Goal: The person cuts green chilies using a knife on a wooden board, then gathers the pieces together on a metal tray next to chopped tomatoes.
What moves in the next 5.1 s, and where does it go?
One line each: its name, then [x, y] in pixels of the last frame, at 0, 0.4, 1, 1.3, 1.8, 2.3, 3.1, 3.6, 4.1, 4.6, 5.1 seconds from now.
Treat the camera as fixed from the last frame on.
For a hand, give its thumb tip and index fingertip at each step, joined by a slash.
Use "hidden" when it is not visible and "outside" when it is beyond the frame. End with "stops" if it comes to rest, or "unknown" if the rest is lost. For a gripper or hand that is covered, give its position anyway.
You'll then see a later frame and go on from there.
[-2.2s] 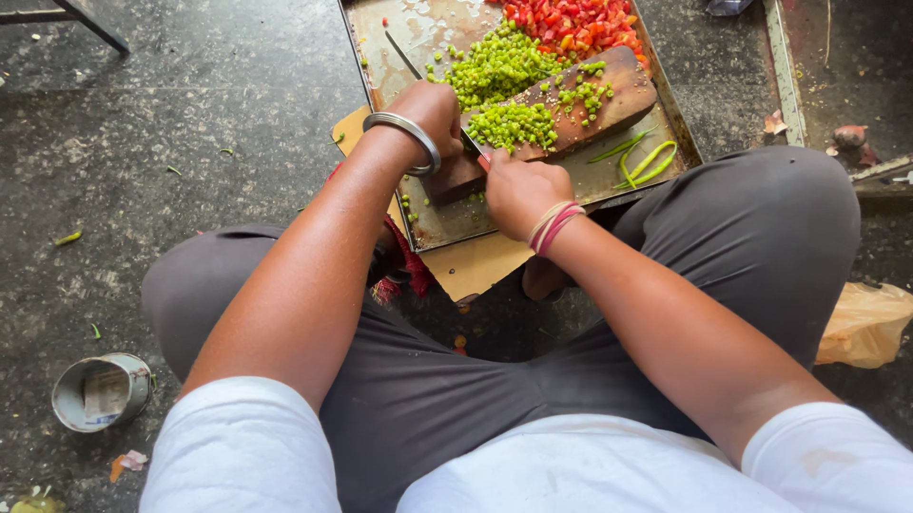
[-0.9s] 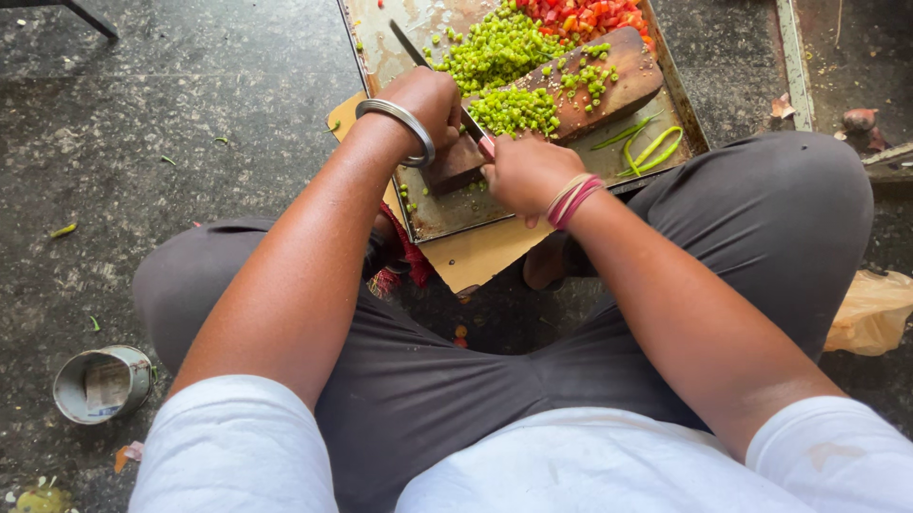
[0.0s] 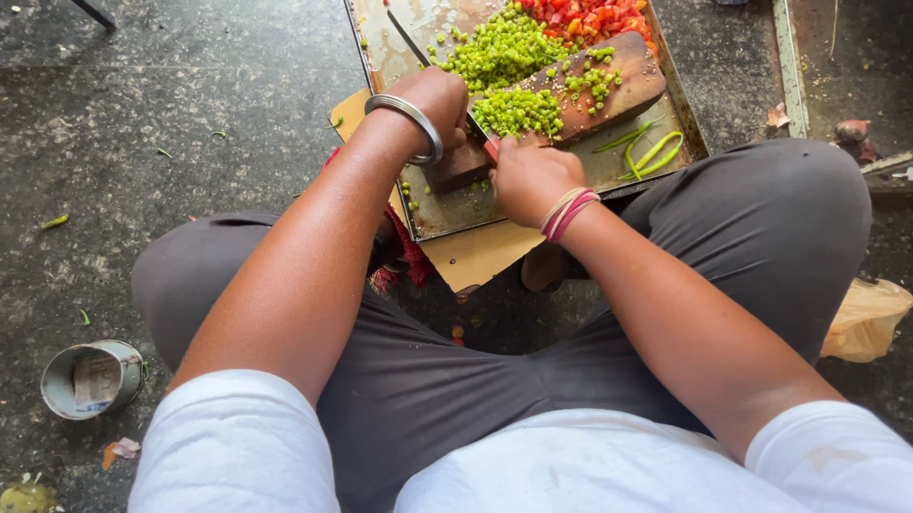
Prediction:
knife with red handle: [468, 114] [472, 118] [469, 119] [480, 141] [480, 147] [474, 135] [490, 161] [474, 130] [477, 137] [486, 156] [494, 116]
left hand: [452, 138]/[449, 129] [454, 134]/[454, 126] [454, 138]/[453, 129] [455, 136]/[451, 130] [450, 138]/[451, 131] [452, 138]/[453, 128] [454, 137]/[452, 132] [452, 136]/[453, 131] [453, 139]/[456, 133] [455, 139]/[455, 133] [382, 106]/[375, 93]
right hand: [489, 168]/[510, 151] [486, 156]/[505, 175] [482, 165]/[495, 173] [497, 197]/[534, 230] [486, 210]/[521, 209] [484, 196]/[512, 193] [499, 214]/[528, 219] [486, 182]/[514, 184] [485, 194]/[513, 193] [496, 208]/[526, 202] [506, 128]/[530, 146]

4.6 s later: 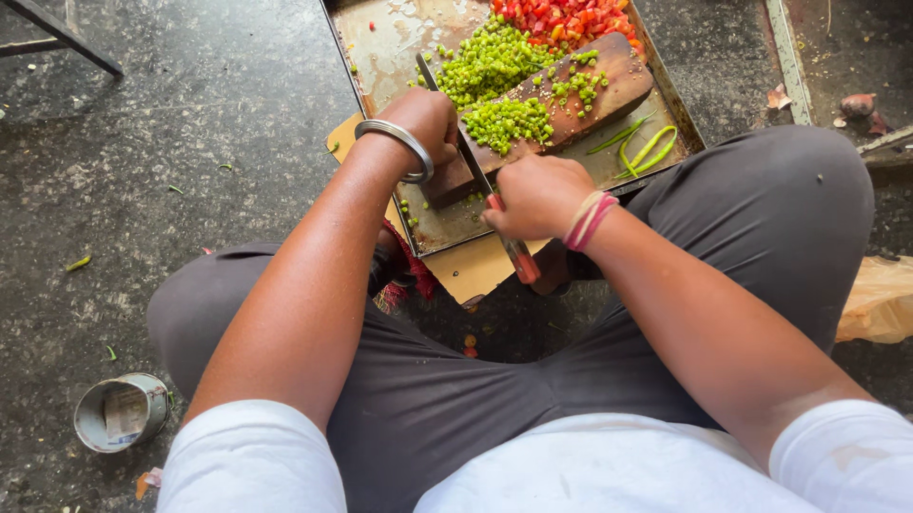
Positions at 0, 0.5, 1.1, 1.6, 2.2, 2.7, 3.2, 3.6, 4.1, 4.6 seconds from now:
knife with red handle: [475, 168] [478, 129] [485, 129] outside outside outside [613, 9] [570, 66] [491, 147] [494, 150]
small bunch of long green chilies: [649, 150] [649, 150] [649, 150] [649, 150] [654, 139] [658, 129] [448, 153] [466, 148] [450, 160] [448, 157]
left hand: [445, 153]/[445, 147] [370, 127]/[363, 114] [387, 129]/[382, 116] [592, 80]/[587, 71] [712, 99]/[707, 87] [653, 143]/[645, 124] [466, 134]/[460, 127] [470, 143]/[466, 133] [440, 171]/[439, 157] [428, 147]/[419, 128]
right hand: [489, 219]/[520, 211] [490, 141]/[517, 155] [501, 156]/[513, 119] outside outside outside [624, 39]/[626, 19] [582, 112]/[577, 84] [521, 198]/[517, 171] [515, 173]/[510, 154]

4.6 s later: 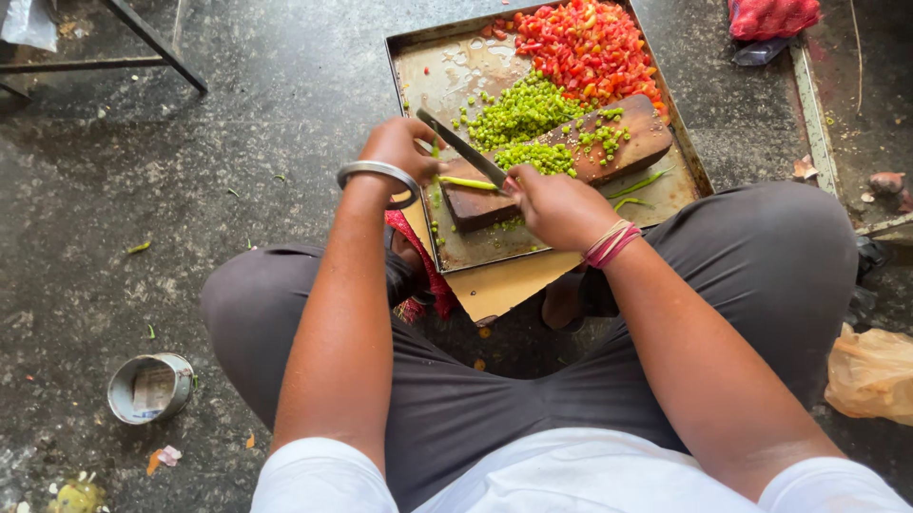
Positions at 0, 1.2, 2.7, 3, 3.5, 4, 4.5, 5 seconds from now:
knife with red handle: [498, 175] [503, 173] [505, 179] [505, 178] [519, 177] [531, 170] [521, 174] [529, 165]
small bunch of long green chilies: [462, 181] [477, 165] [471, 158] [478, 165] [475, 151] [474, 176] stops
left hand: [443, 168]/[437, 151] [468, 152]/[452, 138] [457, 158]/[439, 155] [471, 153]/[452, 154] [477, 165]/[472, 155] [458, 168]/[466, 154] [448, 166]/[463, 162] [459, 176]/[459, 171]
right hand: [514, 198]/[512, 181] [526, 203]/[520, 173] [527, 214]/[524, 184] [526, 221]/[523, 189] [530, 204]/[527, 171] [542, 197]/[538, 149] [536, 205]/[530, 155] [542, 198]/[537, 144]

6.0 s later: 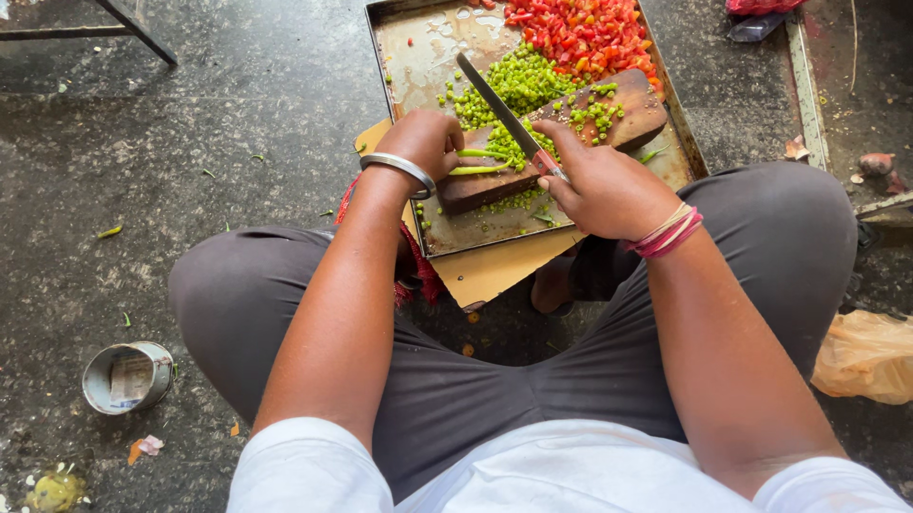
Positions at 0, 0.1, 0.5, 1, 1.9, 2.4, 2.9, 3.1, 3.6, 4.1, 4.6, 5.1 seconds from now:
knife with red handle: [531, 147] [531, 148] [531, 146] [527, 152] [526, 155] [522, 157] [523, 159] [519, 159] [519, 158] [505, 171] [482, 155] [486, 142]
left hand: [448, 155]/[457, 151] [450, 151]/[455, 146] [446, 143]/[451, 141] [447, 156]/[464, 150] [440, 174]/[458, 155] [446, 167]/[457, 155] [436, 154]/[458, 132] [441, 152]/[453, 134] [455, 164]/[469, 155] [444, 164]/[459, 158] stops
right hand: [545, 182]/[541, 118] [545, 182]/[541, 119] [545, 182]/[541, 119] [541, 185]/[537, 122] [541, 187]/[537, 126] [537, 189]/[531, 127] [538, 191]/[533, 128] [538, 191]/[533, 129] [536, 190]/[531, 129] [520, 208]/[536, 191] [496, 197]/[519, 184] [494, 176]/[516, 177]

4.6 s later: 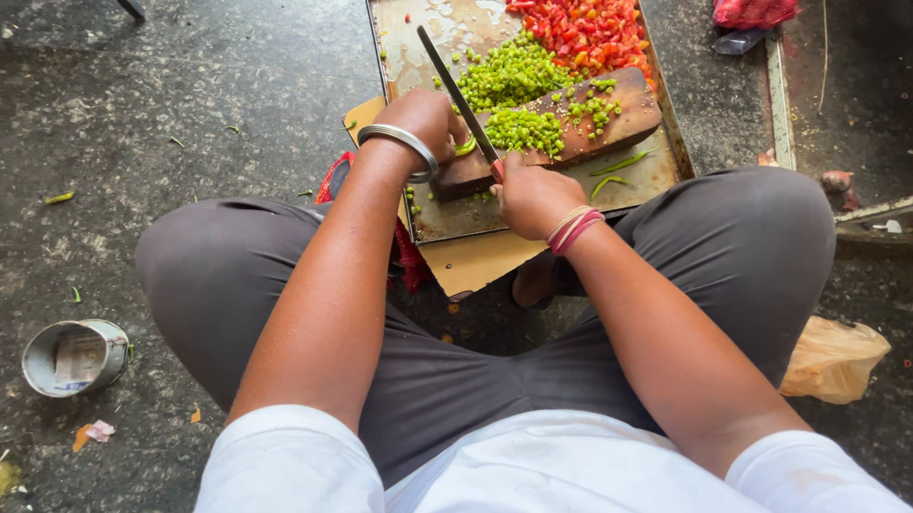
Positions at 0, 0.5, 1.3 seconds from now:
right hand: [496, 188]/[518, 177] [495, 166]/[515, 169] [497, 174]/[512, 180]

